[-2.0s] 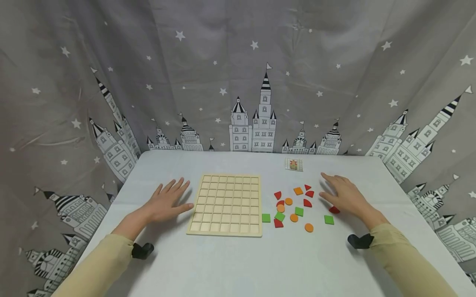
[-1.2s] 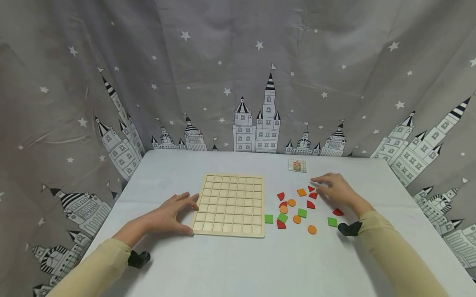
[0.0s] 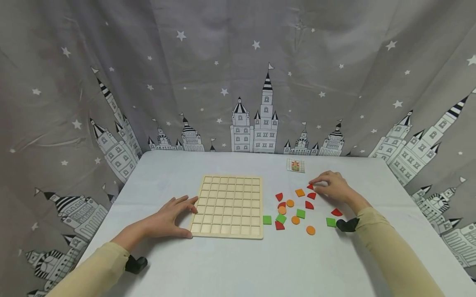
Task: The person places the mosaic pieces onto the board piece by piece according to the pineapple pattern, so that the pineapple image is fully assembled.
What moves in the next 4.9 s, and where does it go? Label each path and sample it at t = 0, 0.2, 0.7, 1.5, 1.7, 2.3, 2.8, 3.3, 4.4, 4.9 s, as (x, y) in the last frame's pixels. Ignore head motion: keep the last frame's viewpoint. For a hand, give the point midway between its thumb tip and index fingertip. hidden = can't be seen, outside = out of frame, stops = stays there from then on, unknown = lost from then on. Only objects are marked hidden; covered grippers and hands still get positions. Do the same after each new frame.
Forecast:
red triangle tile: (310, 187) (311, 187) (311, 186) (311, 185) (310, 185) (255, 179) (231, 185) (230, 187) stops
right hand: (303, 186) (304, 187) (304, 186) (303, 186) (302, 186) (248, 180) (224, 185) (223, 188) (241, 178) (279, 178)

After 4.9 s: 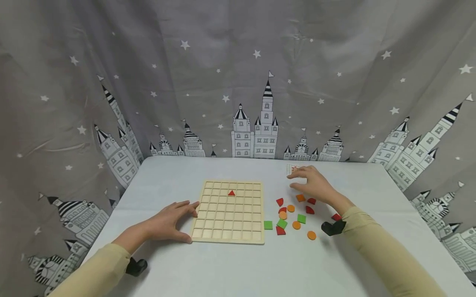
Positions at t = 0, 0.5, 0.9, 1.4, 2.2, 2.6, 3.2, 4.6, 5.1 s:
orange square tile: (300, 198) (300, 198) (300, 197) (299, 198) (298, 198) (297, 197) (268, 193) (231, 199) (231, 200)
right hand: (280, 182) (293, 197) (293, 196) (292, 197) (292, 197) (291, 198) (263, 194) (225, 199) (224, 199)

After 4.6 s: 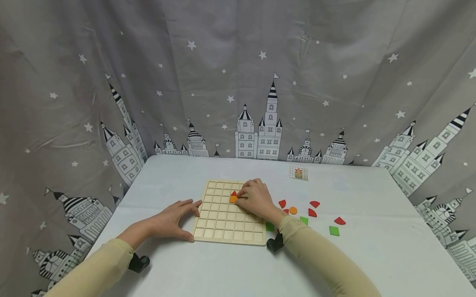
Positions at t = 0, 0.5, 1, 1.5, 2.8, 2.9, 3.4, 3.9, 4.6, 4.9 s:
right hand: (228, 199) (227, 199) (256, 189) (291, 195) (305, 204) (305, 203) (309, 204) (306, 204) (307, 203) (300, 201)

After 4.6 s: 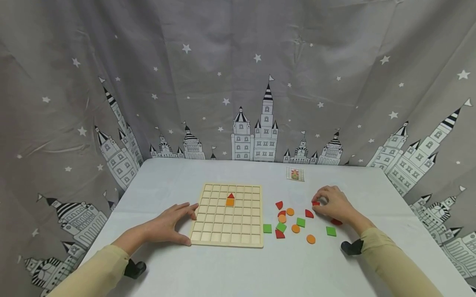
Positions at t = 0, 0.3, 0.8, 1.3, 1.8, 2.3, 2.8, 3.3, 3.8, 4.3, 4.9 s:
red quarter-circle tile: (315, 203) (309, 201) (263, 196) (240, 201) stops
right hand: (304, 204) (297, 202) (251, 198) (229, 202) (229, 201) (230, 201) (249, 190) (271, 196) (271, 204) stops

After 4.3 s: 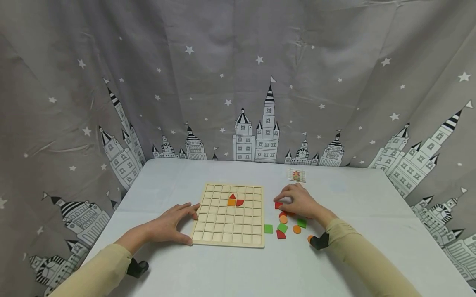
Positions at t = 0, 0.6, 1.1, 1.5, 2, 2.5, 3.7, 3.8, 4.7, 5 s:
red quarter-circle tile: (278, 205) (278, 204) (278, 204) (278, 204) (278, 204) (270, 200) (224, 201) stops
right hand: (268, 204) (270, 204) (271, 204) (272, 204) (272, 204) (264, 200) (218, 202) (218, 201) (217, 200) (224, 192)

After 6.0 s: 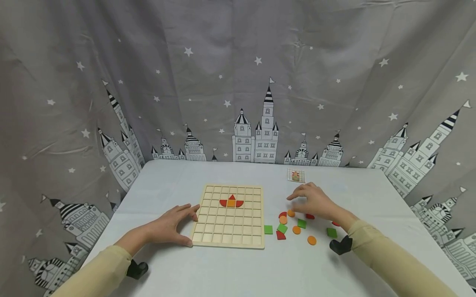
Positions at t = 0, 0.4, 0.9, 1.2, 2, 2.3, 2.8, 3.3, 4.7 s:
orange round tile: (291, 213) (291, 213) (291, 213) (291, 212) (290, 212) (289, 212) (268, 202) (239, 207) (230, 210)

